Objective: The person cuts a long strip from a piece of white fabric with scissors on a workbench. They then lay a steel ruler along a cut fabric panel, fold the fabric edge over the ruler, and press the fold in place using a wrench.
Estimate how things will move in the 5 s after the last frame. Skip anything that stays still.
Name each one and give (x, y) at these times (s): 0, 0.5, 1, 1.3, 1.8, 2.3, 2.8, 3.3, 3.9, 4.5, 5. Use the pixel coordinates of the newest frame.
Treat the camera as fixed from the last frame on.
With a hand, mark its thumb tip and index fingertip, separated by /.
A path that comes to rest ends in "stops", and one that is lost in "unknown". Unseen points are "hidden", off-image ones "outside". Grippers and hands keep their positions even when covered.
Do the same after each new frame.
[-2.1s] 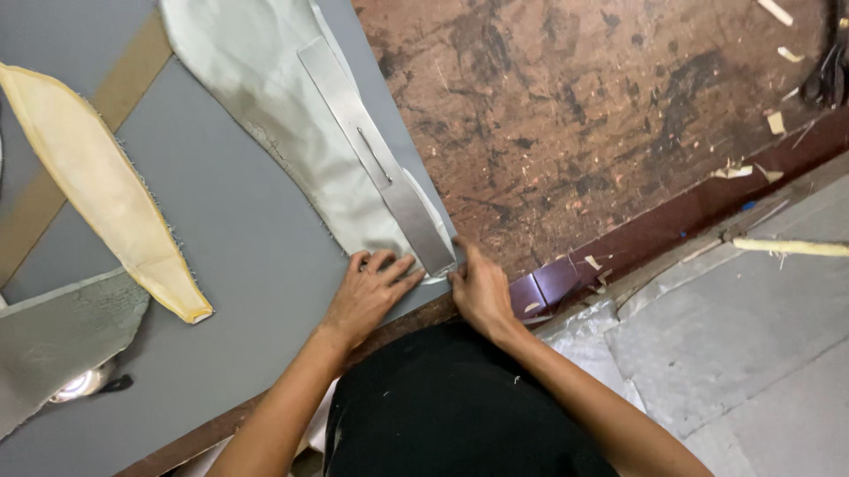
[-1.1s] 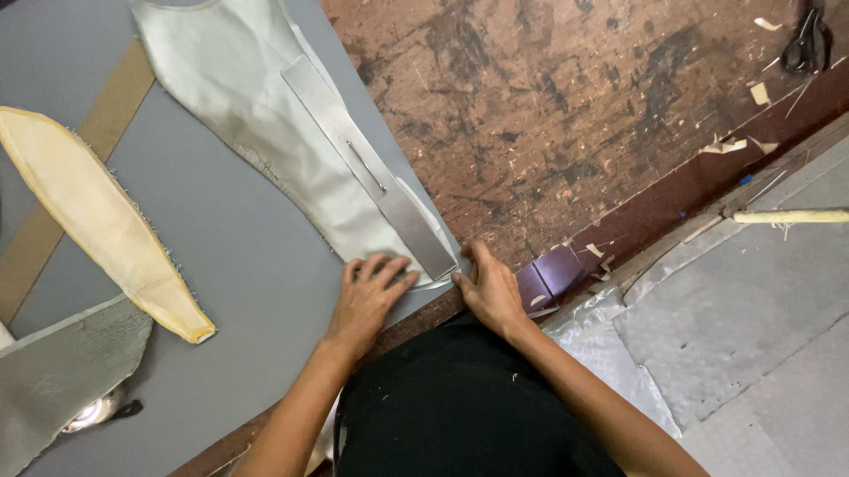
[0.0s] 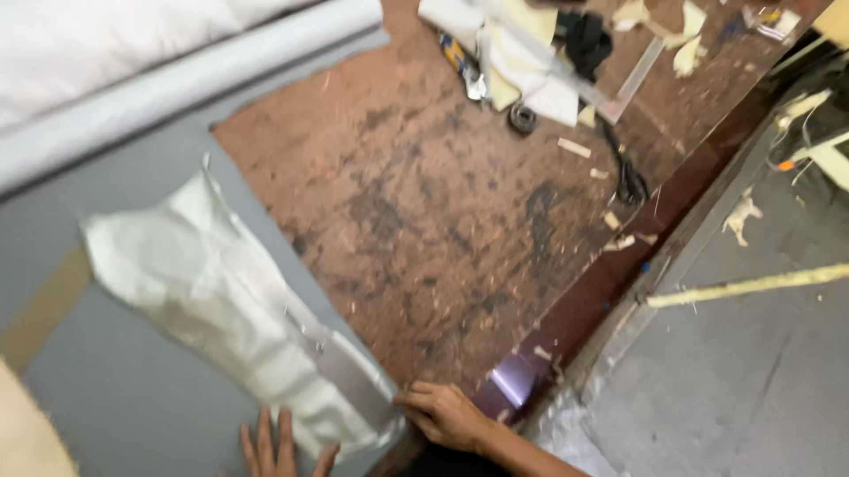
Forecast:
dark open-ended wrench: hidden hidden hidden (491, 131) (328, 391) (318, 390) (320, 389) (318, 391) (321, 389) (322, 391) (319, 407)
left hand: (335, 428)/(285, 390) (322, 407)/(273, 377) (344, 422)/(290, 388) (343, 424)/(288, 390) (340, 430)/(281, 400) (312, 426)/(274, 414) (297, 407)/(288, 403) (297, 409)/(299, 402) (288, 388)/(286, 388) (263, 378)/(232, 369) (250, 391)/(213, 359)
right hand: (411, 410)/(396, 398) (472, 134)/(490, 111) (463, 114)/(470, 110) (497, 154)/(499, 153) (354, 408)/(352, 403) (335, 424)/(332, 400) (321, 416)/(330, 399) (320, 418)/(328, 399) (322, 416)/(331, 399) (316, 419)/(324, 399) (289, 398)/(274, 375)

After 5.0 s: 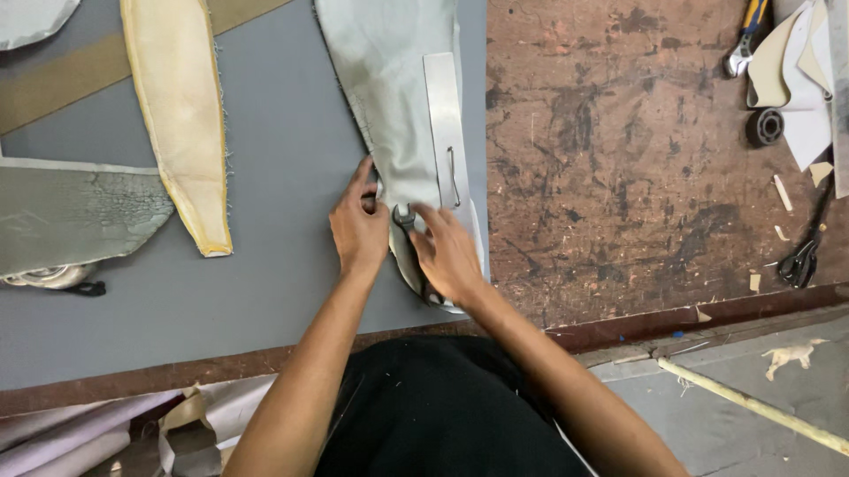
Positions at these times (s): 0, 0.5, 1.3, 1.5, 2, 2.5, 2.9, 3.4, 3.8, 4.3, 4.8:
pale grey-white fabric panel: (401, 119) (401, 114) (402, 94) (400, 94) (400, 92) (400, 100) (399, 102) (397, 112) stops
left hand: (376, 204)/(364, 155) (383, 152)/(343, 125) (375, 122)/(371, 108) (370, 110)/(369, 109) (352, 119)/(350, 105) (355, 121)/(350, 105) (361, 178)/(368, 152) (369, 176)/(368, 157) (371, 177)/(370, 159) stops
right hand: (411, 234)/(410, 206) (391, 180)/(379, 133) (379, 122)/(357, 77) (380, 117)/(362, 72) (359, 116)/(351, 70) (374, 160)/(361, 105) (375, 161)/(364, 105) (377, 191)/(372, 140) (380, 203)/(380, 167) (383, 196)/(385, 187) (378, 234)/(377, 203)

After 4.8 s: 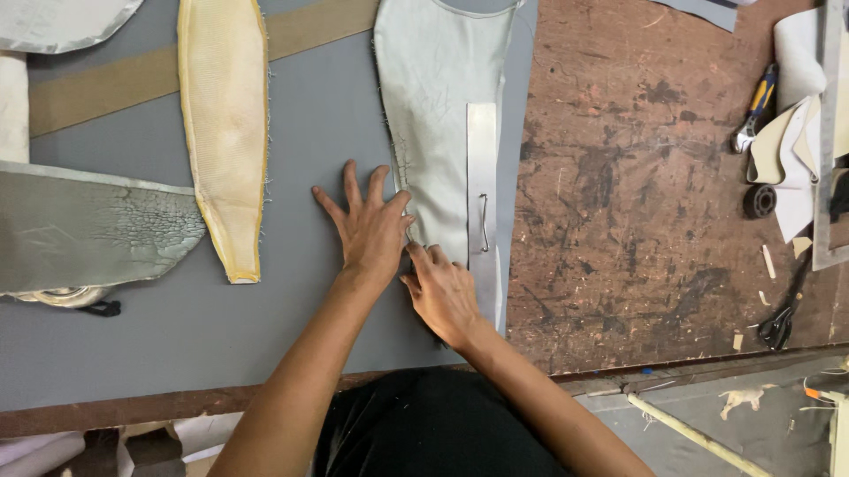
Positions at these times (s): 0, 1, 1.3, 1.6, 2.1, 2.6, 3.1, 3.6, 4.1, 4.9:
left hand: (409, 222)/(404, 203) (408, 222)/(405, 201) (413, 232)/(406, 200) (416, 246)/(406, 203) (413, 276)/(411, 227) (412, 303)/(412, 227) (410, 301)/(412, 228) (415, 303)/(413, 228) (417, 300)/(419, 250) (420, 311)/(421, 262)
right hand: (407, 277)/(410, 247) (423, 269)/(425, 258) (412, 269)/(415, 265) (415, 288)/(410, 262) (423, 286)/(424, 269) (424, 285)/(432, 275) (417, 317)/(424, 298) (426, 308)/(428, 308) (434, 338)/(438, 317) (453, 345)/(453, 342)

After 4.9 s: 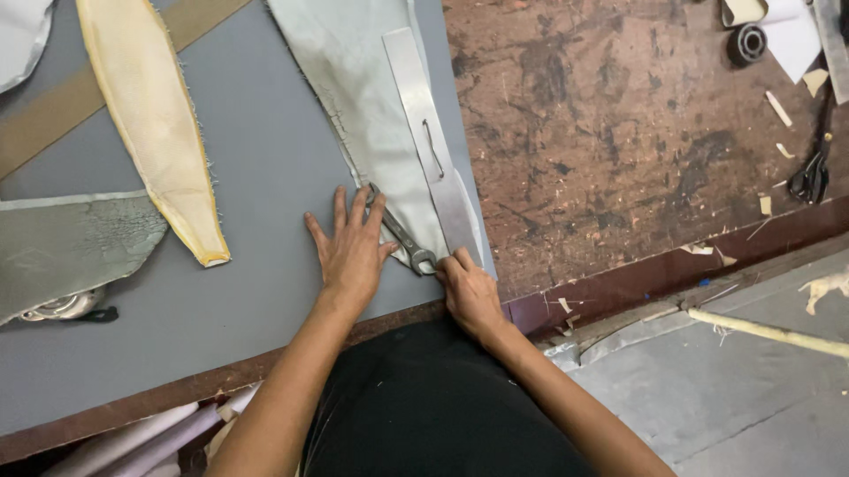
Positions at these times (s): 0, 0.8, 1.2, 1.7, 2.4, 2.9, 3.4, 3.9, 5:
left hand: (394, 247)/(381, 198) (402, 254)/(405, 240) (400, 270)/(407, 258) (405, 256)/(403, 257) (406, 263)/(405, 255) (408, 253)/(402, 256) (389, 270)/(403, 262) (387, 280)/(409, 262) (401, 252)/(409, 251)
right hand: (439, 273)/(440, 271) (434, 277)/(439, 268) (436, 269)/(442, 264) (430, 279)/(433, 268) (434, 266)/(437, 264) (430, 278)/(436, 263) (435, 274)/(434, 266) (442, 286)/(423, 267) (422, 274)/(422, 261)

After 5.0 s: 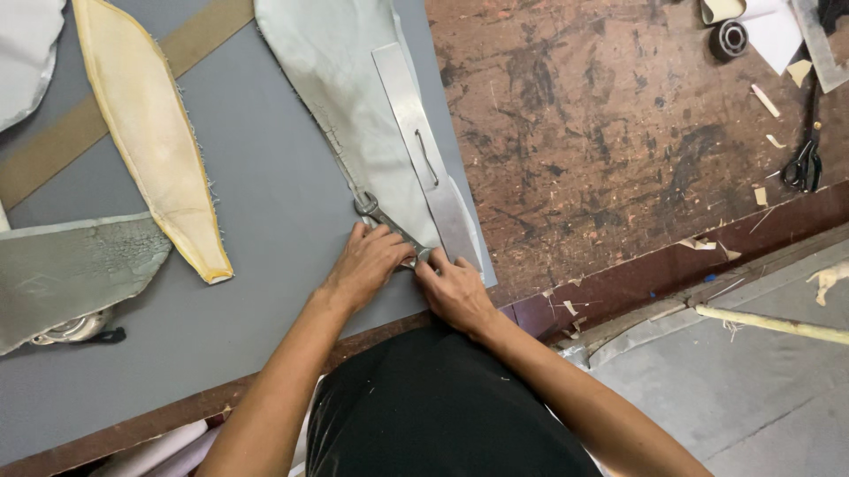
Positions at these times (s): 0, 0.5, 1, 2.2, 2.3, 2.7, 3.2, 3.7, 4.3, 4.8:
left hand: (400, 260)/(408, 259) (390, 289)/(403, 272) (409, 303)/(401, 270) (430, 282)/(397, 255) (430, 283)/(397, 256) (432, 282)/(399, 257) (447, 178)/(426, 161) (418, 165)/(402, 158) (430, 154)/(412, 152) (413, 141)/(406, 131)
right hand: (422, 281)/(421, 268) (432, 295)/(416, 279) (468, 307)/(432, 279) (424, 253)/(421, 236) (424, 250)/(420, 233) (481, 226)/(470, 201) (475, 196)/(464, 166) (467, 201)/(454, 162) (465, 176)/(451, 145) (442, 158)/(438, 150)

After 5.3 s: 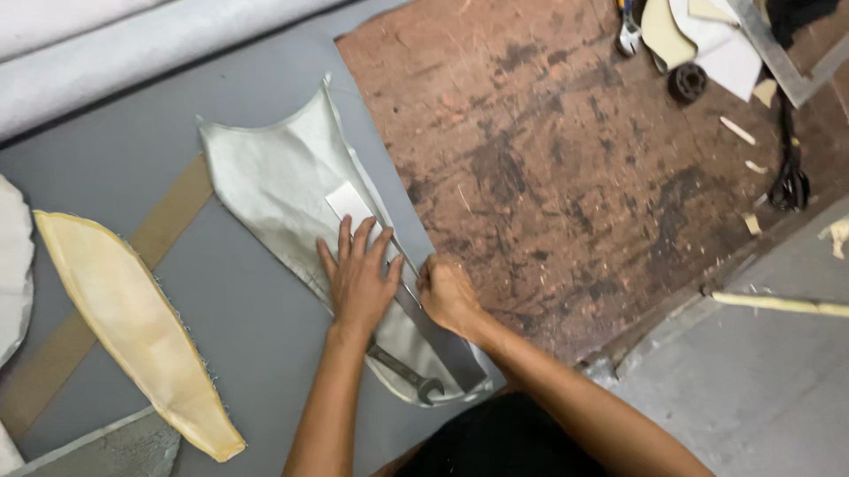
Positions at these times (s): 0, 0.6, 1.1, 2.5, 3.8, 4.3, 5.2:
left hand: (399, 259)/(388, 231) (400, 265)/(393, 239) (381, 219)/(371, 188) (351, 160)/(333, 124) (450, 356)/(427, 305) (450, 350)/(426, 300) (457, 415)/(477, 394)
right hand: (423, 279)/(426, 276) (418, 275)/(426, 272) (424, 281)/(411, 257) (407, 290)/(411, 284) (482, 373)/(500, 362) (485, 385)/(498, 362) (488, 389)/(502, 371)

